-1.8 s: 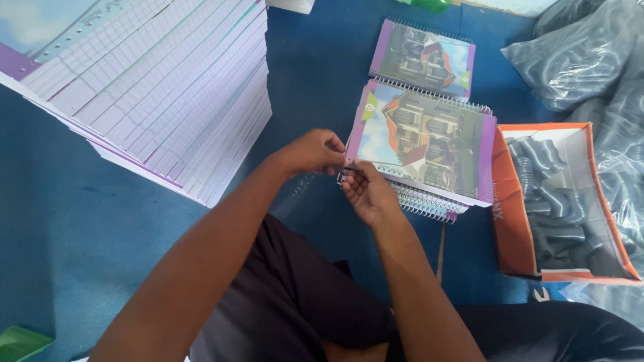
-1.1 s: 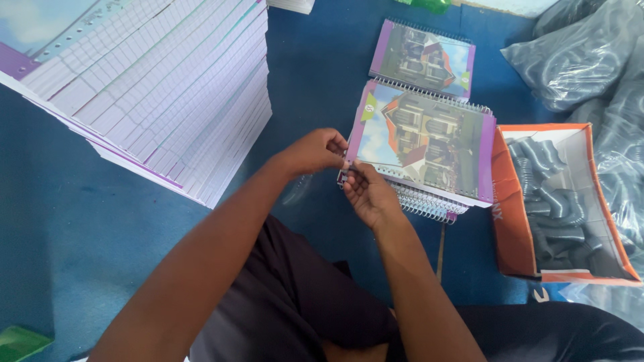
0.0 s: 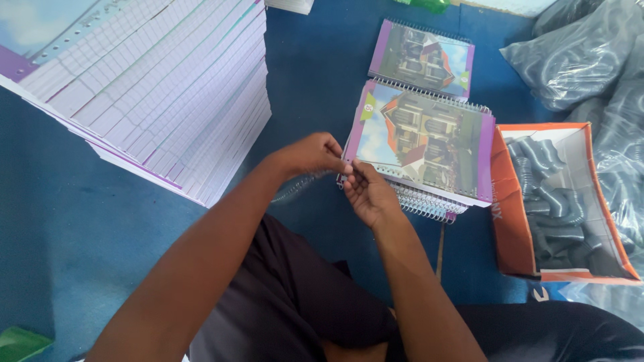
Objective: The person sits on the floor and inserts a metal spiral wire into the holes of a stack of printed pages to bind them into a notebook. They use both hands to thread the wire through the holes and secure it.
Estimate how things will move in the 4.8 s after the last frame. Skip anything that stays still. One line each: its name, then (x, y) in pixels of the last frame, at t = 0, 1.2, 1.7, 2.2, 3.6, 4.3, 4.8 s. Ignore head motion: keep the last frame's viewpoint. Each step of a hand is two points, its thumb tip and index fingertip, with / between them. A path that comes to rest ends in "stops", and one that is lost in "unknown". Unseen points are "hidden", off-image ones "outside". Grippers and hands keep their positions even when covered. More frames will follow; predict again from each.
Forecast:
spiral binding coil: (312, 176) (320, 177) (304, 173) (311, 170) (311, 172) (307, 154) (309, 160)
left hand: (351, 168)/(343, 155) (353, 149)/(345, 160) (346, 136)/(338, 150) (341, 148)/(343, 152) (344, 112)/(343, 137) (339, 151)/(341, 140) (338, 160)/(340, 147)
right hand: (357, 160)/(354, 166) (363, 155)/(357, 165) (346, 173)/(344, 173) (373, 159)/(379, 146) (336, 161)/(334, 162) (368, 148)/(366, 150) (363, 163)/(353, 182)

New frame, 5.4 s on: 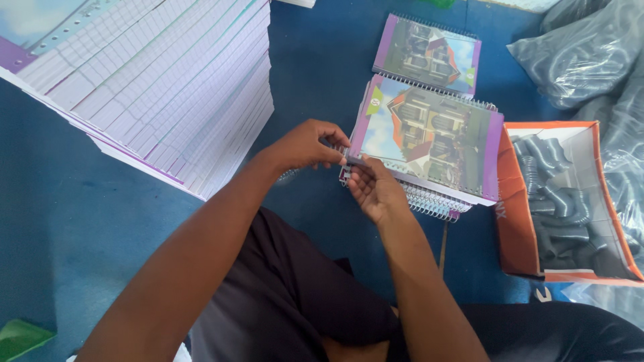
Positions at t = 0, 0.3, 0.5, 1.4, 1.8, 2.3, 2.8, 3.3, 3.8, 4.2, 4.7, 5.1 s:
spiral binding coil: (312, 161) (325, 145) (329, 148) (311, 172) (319, 172) (320, 172) (319, 173) (320, 172) (321, 174) (310, 167) stops
left hand: (344, 161)/(348, 149) (340, 162)/(345, 149) (341, 163)/(345, 153) (351, 152)/(344, 159) (354, 149)/(347, 163) (354, 151)/(351, 161) (351, 151)/(350, 160) (351, 150)/(350, 159) (354, 156)/(348, 158) (344, 156)/(340, 156) stops
right hand: (367, 155)/(358, 165) (367, 157)/(359, 165) (367, 156)/(359, 164) (367, 156)/(362, 163) (367, 156)/(358, 166) (355, 161)/(346, 169) (354, 158)/(343, 166) (354, 156)/(344, 168) (357, 151)/(349, 172) (370, 154)/(354, 170) (367, 156)/(351, 170) (357, 158)/(345, 169)

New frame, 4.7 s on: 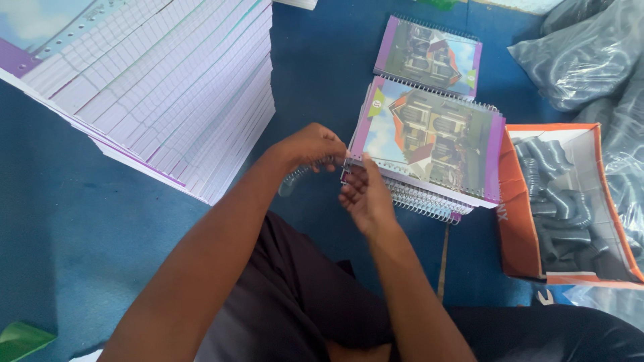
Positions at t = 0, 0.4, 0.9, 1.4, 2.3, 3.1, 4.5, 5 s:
left hand: (346, 153)/(343, 156) (349, 155)/(344, 156) (345, 150)/(344, 157) (347, 162)/(346, 158) (344, 167)/(347, 158) (343, 166)/(345, 151) (345, 163)/(347, 157) (354, 145)/(343, 161)
right hand: (369, 157)/(353, 171) (359, 159)/(346, 170) (350, 161)/(346, 169) (351, 163)/(348, 170) (354, 163)/(347, 169) (357, 158)/(347, 170) (365, 157)/(348, 166) (354, 160)/(347, 166)

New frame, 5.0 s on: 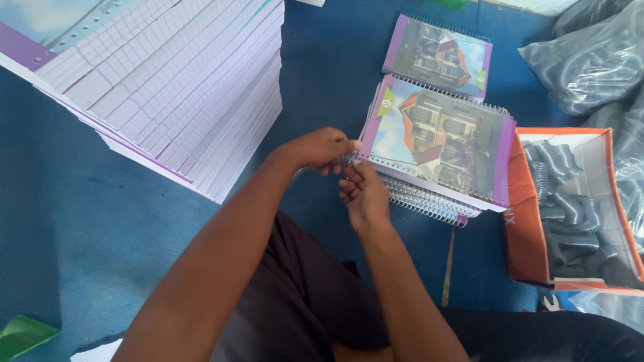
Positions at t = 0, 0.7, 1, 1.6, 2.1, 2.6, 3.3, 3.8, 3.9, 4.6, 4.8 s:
left hand: (360, 144)/(348, 160) (352, 149)/(347, 161) (351, 148)/(351, 147) (350, 156)/(344, 168) (354, 162)/(348, 160) (359, 170)/(358, 157) (354, 164)/(352, 156) (350, 165)/(352, 155) (351, 158)/(351, 157) (349, 158)/(347, 166) (350, 160)/(349, 159)
right hand: (360, 160)/(352, 165) (361, 158)/(354, 163) (365, 154)/(353, 169) (372, 160)/(354, 165) (375, 159)/(354, 173) (379, 154)/(353, 173) (370, 156)/(353, 172) (370, 153)/(353, 171) (368, 157)/(354, 168) stops

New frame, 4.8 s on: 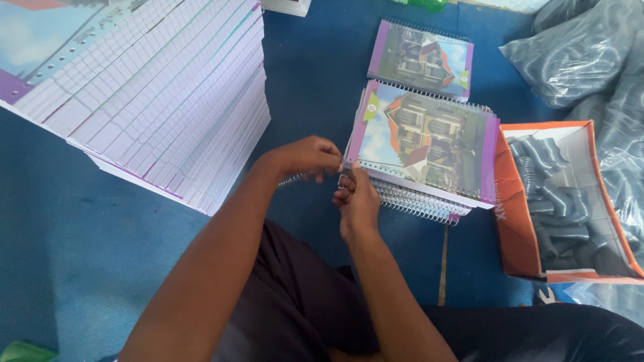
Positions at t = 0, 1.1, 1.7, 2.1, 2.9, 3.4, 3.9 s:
left hand: (338, 166)/(338, 165) (343, 164)/(339, 167) (342, 170)/(343, 159) (347, 154)/(334, 173) (344, 156)/(339, 166) (342, 164)/(341, 166) (338, 170)/(339, 166)

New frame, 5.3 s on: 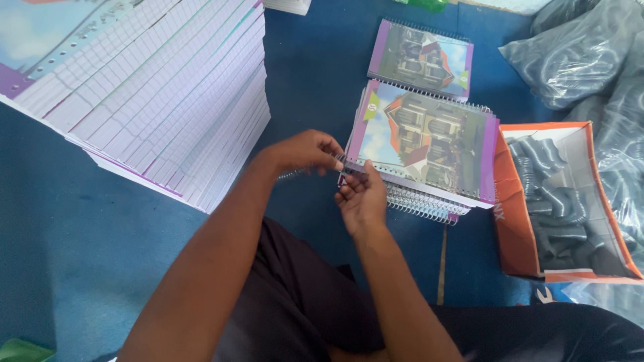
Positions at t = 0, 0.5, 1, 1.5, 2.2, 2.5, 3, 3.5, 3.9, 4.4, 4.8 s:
spiral binding coil: (306, 171) (306, 168) (307, 168) (306, 168) (305, 169) (305, 167) (306, 169) (307, 169) (313, 176) (328, 164) (328, 164)
left hand: (339, 167)/(339, 158) (335, 169)/(338, 156) (337, 168)/(342, 155) (336, 168)/(339, 157) (337, 168)/(339, 161) (334, 167)/(341, 159) (334, 169)/(341, 154) (337, 168)/(340, 148) (342, 171)/(344, 144) (365, 177)/(364, 179) (365, 161)/(369, 163)
right hand: (371, 162)/(357, 172) (370, 164)/(358, 172) (371, 163)/(356, 172) (371, 161)/(353, 173) (368, 163)/(350, 169) (370, 162)/(355, 171) (368, 160)/(356, 172) (360, 176)/(357, 187) (362, 190)/(359, 188) (391, 169)/(391, 150) (390, 176)/(383, 158)

